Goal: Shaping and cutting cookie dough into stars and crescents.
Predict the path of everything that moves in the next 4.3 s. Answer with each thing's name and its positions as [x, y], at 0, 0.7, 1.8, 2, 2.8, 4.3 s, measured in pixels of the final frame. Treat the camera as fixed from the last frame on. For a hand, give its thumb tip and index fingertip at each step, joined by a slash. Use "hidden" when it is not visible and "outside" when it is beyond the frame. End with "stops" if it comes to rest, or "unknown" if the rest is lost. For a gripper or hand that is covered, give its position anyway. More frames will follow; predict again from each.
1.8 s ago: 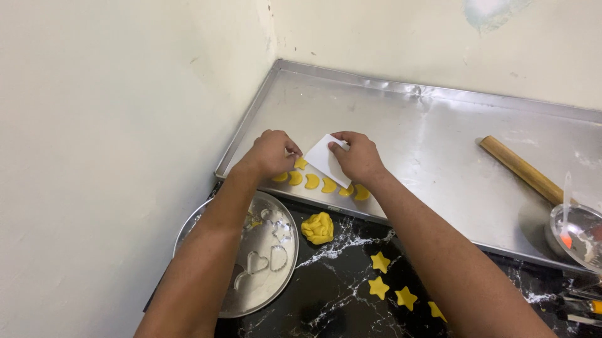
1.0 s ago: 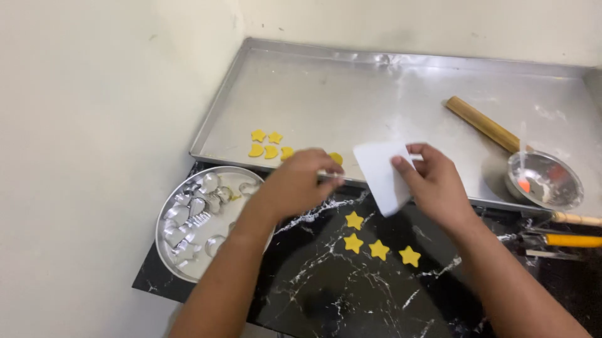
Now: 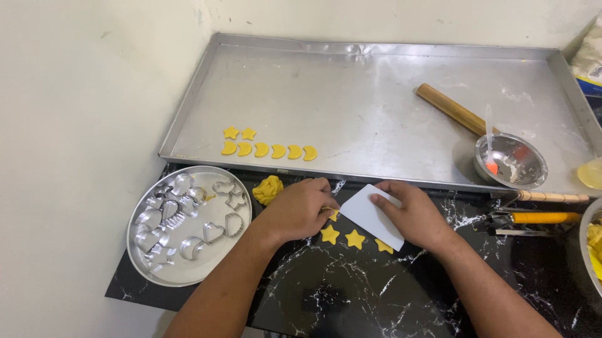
white plastic dough scraper: [372, 215] [369, 215] [366, 213] [367, 211] [366, 199] [287, 128]
yellow dough star: [333, 215] [333, 216] [331, 216] [332, 215] [325, 189] [263, 133]
left hand: [331, 214]/[336, 210] [330, 213]/[333, 209] [327, 211]/[330, 206] [326, 212]/[327, 207] [322, 197]/[324, 188] [260, 129]/[261, 126]
right hand: [371, 197]/[378, 190] [371, 199]/[378, 189] [366, 196]/[369, 189] [369, 195]/[373, 187] [367, 181]/[369, 175] [288, 112]/[296, 106]

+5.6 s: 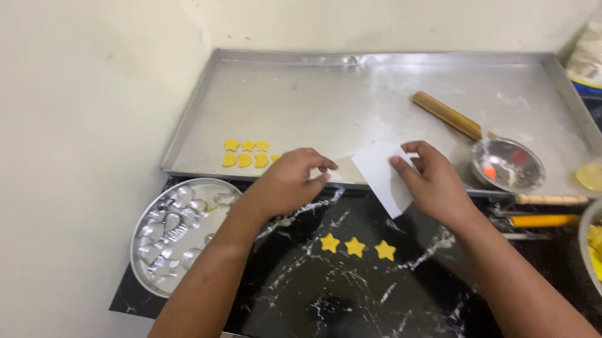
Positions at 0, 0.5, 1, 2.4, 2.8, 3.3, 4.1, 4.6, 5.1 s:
white plastic dough scraper: [385, 177] [411, 210] [413, 218] [413, 247] [407, 217] [408, 216] [400, 219] [411, 212] [356, 160]
yellow dough star: [385, 250] [377, 249] [378, 250] [378, 251] [380, 251] [380, 251] [382, 254] [387, 251] [304, 146]
left hand: [328, 179]/[334, 171] [380, 256]/[384, 242] [379, 257]/[380, 245] [380, 253]/[379, 242] [382, 254]/[382, 244] [379, 257]/[384, 250] [381, 260]/[379, 251] [384, 257]/[384, 245] [304, 151]/[301, 142]
right hand: [394, 160]/[402, 153] [422, 207]/[436, 205] [421, 211]/[434, 211] [408, 230]/[420, 219] [417, 208]/[428, 201] [417, 206]/[428, 200] [411, 211]/[415, 206] [422, 204]/[426, 197] [365, 145]/[369, 135]

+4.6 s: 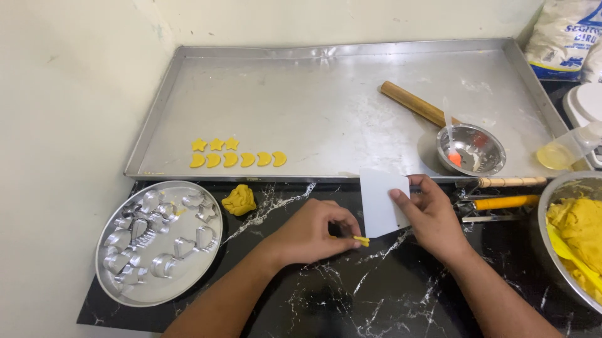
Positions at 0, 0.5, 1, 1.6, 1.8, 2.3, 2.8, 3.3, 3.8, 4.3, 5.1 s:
white plastic dough scraper: [384, 202] [327, 153] [283, 135] [278, 135] [277, 136] [276, 135] [273, 138] [295, 134] [370, 216] [382, 244] [375, 250]
yellow dough star: [362, 241] [274, 142] [247, 141] [246, 142] [246, 143] [247, 145] stops
left hand: [357, 247]/[358, 236] [274, 146]/[270, 138] [245, 139]/[245, 134] [243, 139]/[244, 135] [243, 139]/[244, 136] [241, 142]/[242, 138] [244, 142]/[246, 139] [245, 140]/[250, 135] [326, 237]/[325, 219] [334, 251]/[337, 238] [329, 246]/[331, 236]
right hand: [393, 194]/[398, 187] [334, 138]/[339, 127] [281, 120]/[288, 111] [277, 120]/[284, 112] [276, 121]/[284, 113] [275, 120]/[281, 112] [272, 122]/[278, 114] [302, 115]/[308, 110] [367, 199]/[373, 194] [369, 232]/[379, 229] [363, 237]/[369, 233]

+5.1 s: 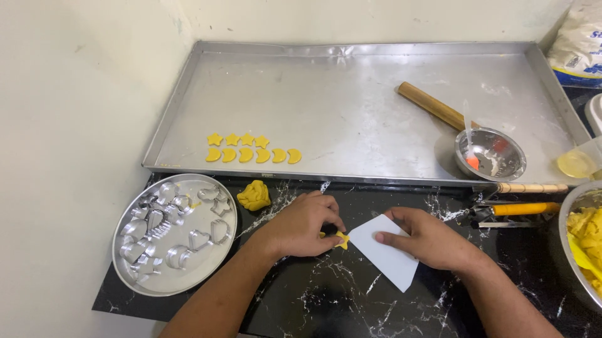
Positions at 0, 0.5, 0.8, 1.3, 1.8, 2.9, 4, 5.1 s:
white plastic dough scraper: [385, 251] [385, 251] [384, 250] [382, 252] [383, 230] [308, 137] [298, 136] [354, 206]
yellow dough star: [342, 240] [343, 242] [341, 242] [343, 243] [336, 212] [278, 140] [274, 140] [272, 140]
left hand: [338, 244]/[341, 234] [339, 243]/[339, 232] [337, 244]/[335, 237] [339, 245]/[341, 237] [330, 219]/[329, 211] [274, 134]/[277, 131] [270, 139]/[272, 134] [313, 244]/[315, 223]
right hand: [373, 236]/[380, 233] [373, 237]/[380, 233] [374, 236]/[378, 231] [370, 238]/[371, 230] [376, 216]/[377, 214] [303, 123]/[312, 116] [294, 123]/[302, 118] [357, 196]/[369, 203]

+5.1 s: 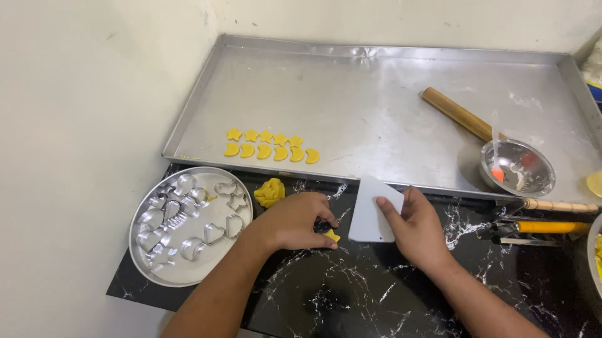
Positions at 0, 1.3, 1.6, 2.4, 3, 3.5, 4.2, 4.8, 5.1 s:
white plastic dough scraper: [374, 212] [376, 262] [374, 260] [374, 193] [342, 144] [340, 145] [338, 143] [339, 151] [338, 144]
yellow dough star: [332, 237] [333, 240] [333, 243] [316, 168] [312, 144] stops
left hand: [332, 249]/[334, 228] [331, 246]/[330, 233] [331, 247]/[332, 236] [315, 174]/[315, 167] [311, 139]/[314, 135] [313, 139]/[315, 135] [311, 139]/[312, 135] [305, 142]/[309, 138] [299, 138]/[307, 136]
right hand: [378, 203]/[390, 210] [362, 241]/[376, 244] [365, 238]/[369, 241] [372, 176]/[374, 174] [338, 128]/[349, 121] [335, 129]/[348, 121] [336, 124]/[346, 118] [335, 131]/[344, 133] [339, 126]/[348, 129]

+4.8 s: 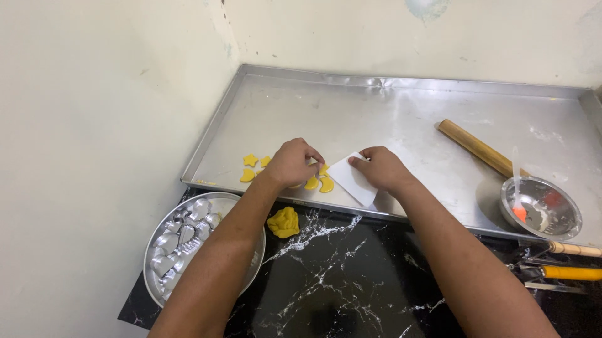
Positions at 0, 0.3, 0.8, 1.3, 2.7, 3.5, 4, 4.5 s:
white plastic dough scraper: [353, 178] [352, 172] [341, 170] [406, 234] [421, 285] stops
small steel bowl: [540, 208] [540, 208] [540, 208] [540, 208] [504, 204] [429, 191] [430, 189] [431, 184]
orange pastry brush with clear handle: [517, 189] [517, 189] [517, 189] [517, 189] [492, 188] [407, 184] [410, 189] [406, 184]
left hand: [319, 169]/[323, 164] [314, 165]/[321, 163] [292, 157]/[309, 152] [330, 191]/[341, 186] [387, 253]/[386, 247] [400, 162]/[395, 163] [401, 168]/[396, 169] [395, 163]/[394, 165]
right hand: [349, 158]/[357, 160] [353, 154]/[362, 156] [343, 151]/[350, 155] [395, 207]/[402, 213] [534, 218]/[532, 201] [459, 191]/[463, 177] [460, 186]/[466, 174] [459, 183]/[465, 173]

